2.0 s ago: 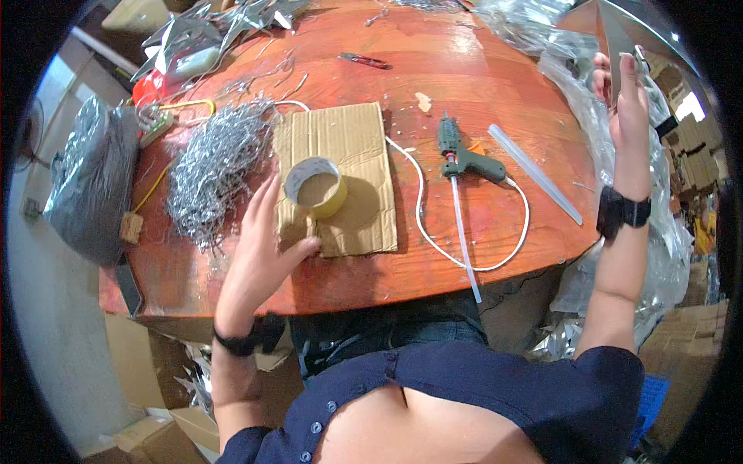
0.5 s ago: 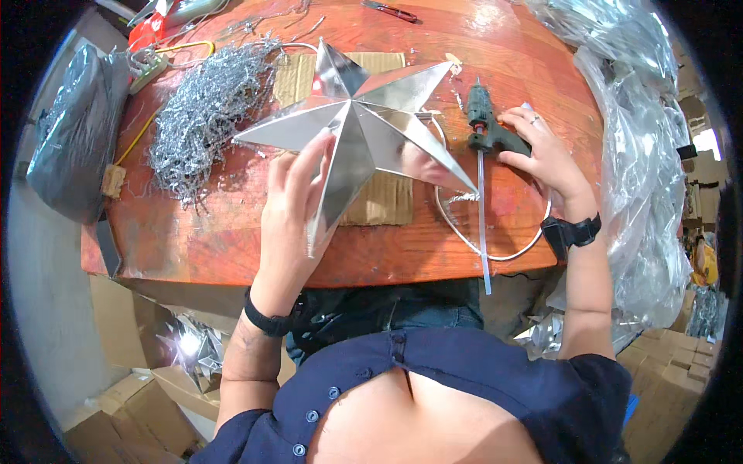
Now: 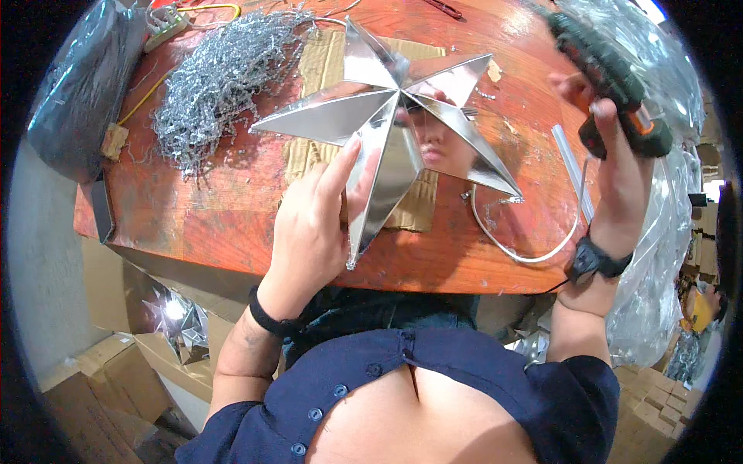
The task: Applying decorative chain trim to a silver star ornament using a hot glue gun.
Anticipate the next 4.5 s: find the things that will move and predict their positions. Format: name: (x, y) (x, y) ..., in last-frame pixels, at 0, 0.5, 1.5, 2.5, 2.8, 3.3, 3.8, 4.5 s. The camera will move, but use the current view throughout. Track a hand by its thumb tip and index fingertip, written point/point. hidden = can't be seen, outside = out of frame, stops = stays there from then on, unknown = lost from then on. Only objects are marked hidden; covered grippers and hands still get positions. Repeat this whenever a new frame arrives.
large silver star ornament: (398, 104) (403, 110) (409, 112) (409, 107) (409, 109) (407, 106) (399, 114) (398, 126)
green hot glue gun: (606, 84) (521, 164) (519, 174) (509, 236) (498, 238) (499, 295) (485, 296) (473, 304)
left hand: (357, 200)/(349, 146) (374, 290)/(375, 245) (375, 299)/(367, 250) (372, 312)/(363, 249) (370, 301)/(363, 249) (369, 303)/(358, 253) (358, 304)/(311, 227) (360, 283)/(355, 268)
right hand: (599, 104)/(578, 88) (501, 184)/(513, 147) (489, 204)/(513, 158) (503, 215)/(511, 197) (463, 281)/(513, 198) (499, 292)/(518, 222) (448, 349)/(482, 252) (441, 357)/(472, 270)

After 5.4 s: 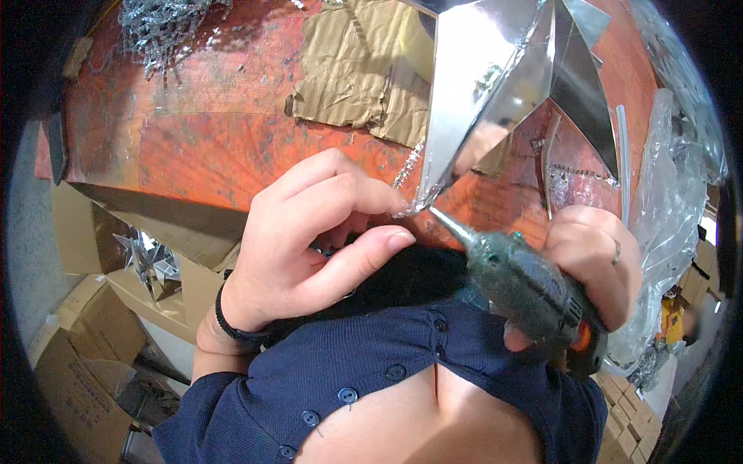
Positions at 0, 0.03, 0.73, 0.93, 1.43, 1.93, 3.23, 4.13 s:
large silver star ornament: (522, 41) (524, 42) (530, 23) (508, 18) outside outside (668, 67) (511, 5)
green hot glue gun: (528, 290) (532, 288) (618, 154) (617, 167) stops
silver bead chain strand: (406, 169) (407, 168) (386, 167) (378, 160) (371, 134) (383, 167) hidden (412, 238)
left hand: (404, 241)/(399, 211) (403, 240)/(399, 211) (371, 199)/(372, 187) (357, 170)/(367, 152) (358, 149)/(362, 137) (378, 185)/(392, 170) unknown
right hand: (494, 339)/(549, 255) (492, 335)/(548, 253) (622, 188)/(632, 159) (619, 192)/(650, 165) (552, 99)/(582, 56) (605, 114)/(621, 51) (646, 165)/(610, 167) (559, 110)/(583, 56)

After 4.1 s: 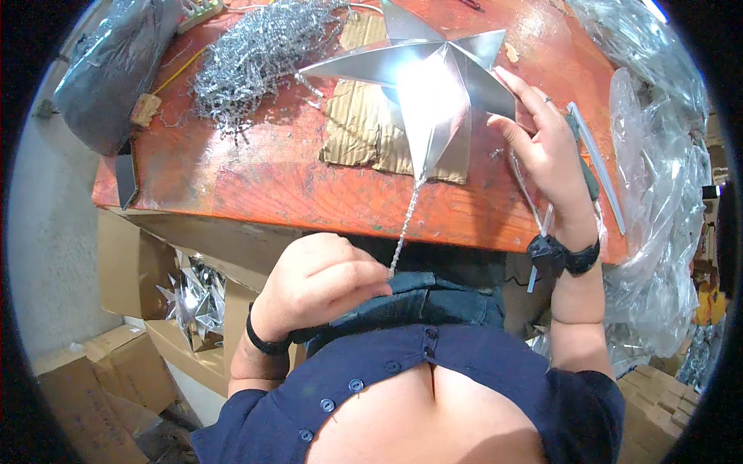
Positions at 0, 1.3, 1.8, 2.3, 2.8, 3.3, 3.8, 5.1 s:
large silver star ornament: (441, 64) (424, 74) (424, 70) (421, 80) (415, 84) (425, 87) (433, 89) (438, 89)
silver bead chain strand: (405, 230) (414, 235) (409, 201) (422, 146) (420, 160) (437, 167) (460, 231) (434, 133)
left hand: (378, 288)/(378, 278) (364, 327)/(375, 300) (383, 99)/(367, 3) (393, 111)/outside (398, 118)/outside (375, 100)/(385, 19) (370, 101)/(381, 21) (374, 121)/(389, 30)
right hand: (490, 121)/(497, 76) (433, 292)/(415, 284) (413, 266)/(386, 221) (422, 109)/(410, 96) (435, 125)/(431, 107) (449, 139)/(462, 108) (539, 273)/(540, 210) (451, 87)/(455, 71)

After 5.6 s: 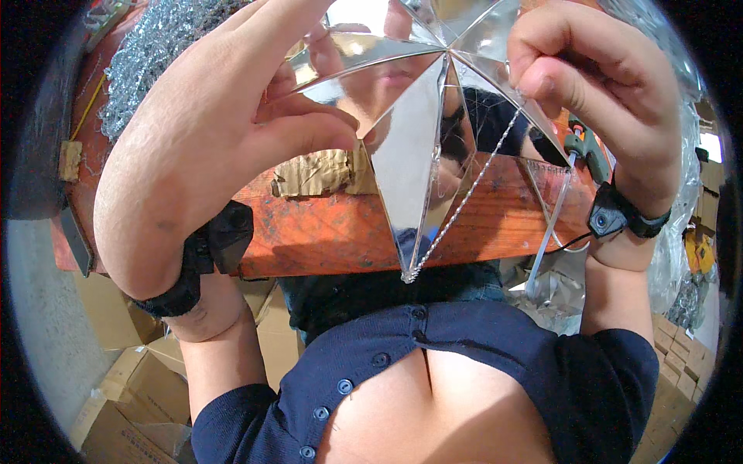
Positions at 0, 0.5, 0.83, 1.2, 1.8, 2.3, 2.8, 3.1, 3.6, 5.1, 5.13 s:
large silver star ornament: (441, 70) (441, 70) (435, 69) (432, 64) stops
silver bead chain strand: (470, 191) (494, 199) (467, 172) (445, 160) (441, 153) (439, 152) (442, 150) (442, 151) (439, 152) (431, 162) (433, 159)
left hand: (339, 127)/outside (332, 127)/outside (323, 131)/outside (336, 139)/outside (337, 131)/outside (336, 135)/outside (327, 135)/outside (325, 136)/outside (327, 130)/outside (346, 140)/outside (347, 138)/outside
right hand: (521, 102)/(522, 88) (533, 85)/(524, 77) (494, 74)/(488, 62) (469, 59)/(473, 45) (458, 42)/(464, 28) (452, 43)/(465, 32) (458, 26)/(466, 35) (453, 24)/(465, 30) (438, 28)/(453, 22) outside outside

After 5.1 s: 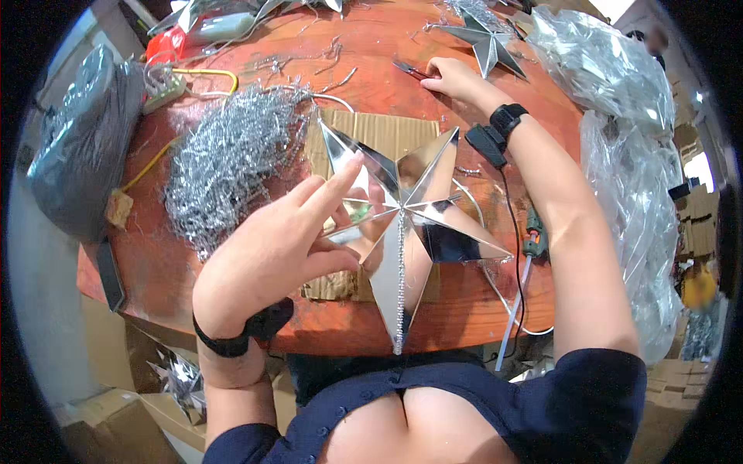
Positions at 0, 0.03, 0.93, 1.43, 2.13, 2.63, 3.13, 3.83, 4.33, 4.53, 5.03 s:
red-handled thread snips: (414, 73) (416, 76) (456, 155) (458, 181) (445, 194) (446, 186) (432, 184) (440, 170) (435, 75) (403, 65) (398, 73)
silver bead chain strand: (402, 278) (403, 276) (401, 266) (403, 262) (403, 262) (402, 261) (401, 261) (401, 258) (397, 283) (402, 282) (400, 271)
left hand: (350, 263)/(363, 156) (351, 262)/(365, 155) (355, 220)/(394, 189) (358, 217)/(390, 192) (344, 200)/(355, 170) (342, 195)/(354, 162) (342, 195)/(354, 162) (359, 192)/(374, 157) (377, 238)/(391, 201) (386, 242)/(399, 203) (363, 233)/(361, 164)
right hand: (421, 86)/(431, 76) (424, 88)/(433, 77) (482, 156)/(471, 156) (466, 203)/(477, 181) (457, 212)/(464, 176) (456, 201)/(468, 171) (441, 201)/(450, 174) (448, 187)/(454, 172) (440, 87)/(433, 78) (414, 74)/(409, 56) (495, 111)/(488, 91)

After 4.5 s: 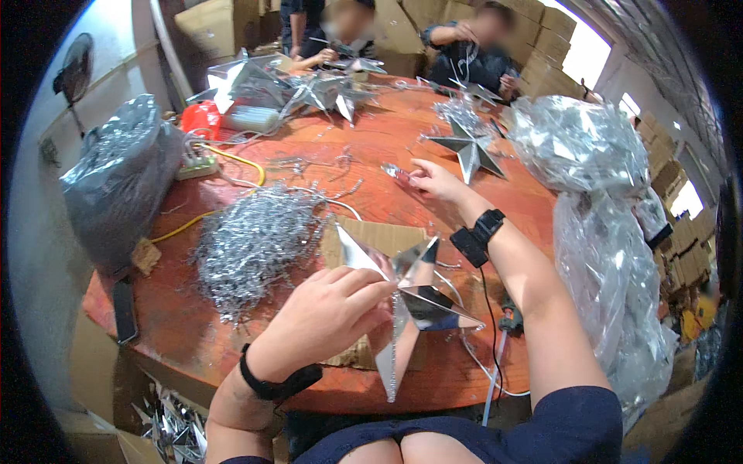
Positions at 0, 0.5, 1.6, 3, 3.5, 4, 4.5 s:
large silver star ornament: (398, 290) (393, 288) (380, 269) (377, 266) (375, 276) (394, 274) (398, 283)
green hot glue gun: (511, 316) (511, 316) (511, 316) (516, 310) (551, 287) (532, 238) (485, 291)
silver bead chain strand: (394, 348) (393, 341) (343, 305) (338, 306) (335, 314) (342, 302) (348, 309)
left hand: (382, 318)/(392, 289) (365, 312)/(366, 260) (325, 248)/(331, 236) (320, 260)/(322, 247) (319, 252)/(325, 245) (329, 240)/(342, 232) (337, 249)/(351, 236)
right hand: (409, 183)/(406, 166) (471, 214)/(467, 197) (615, 340)/(578, 302) (524, 342)/(536, 311) (544, 317)/(552, 299) (535, 270)/(505, 246) (497, 307)/(479, 283)

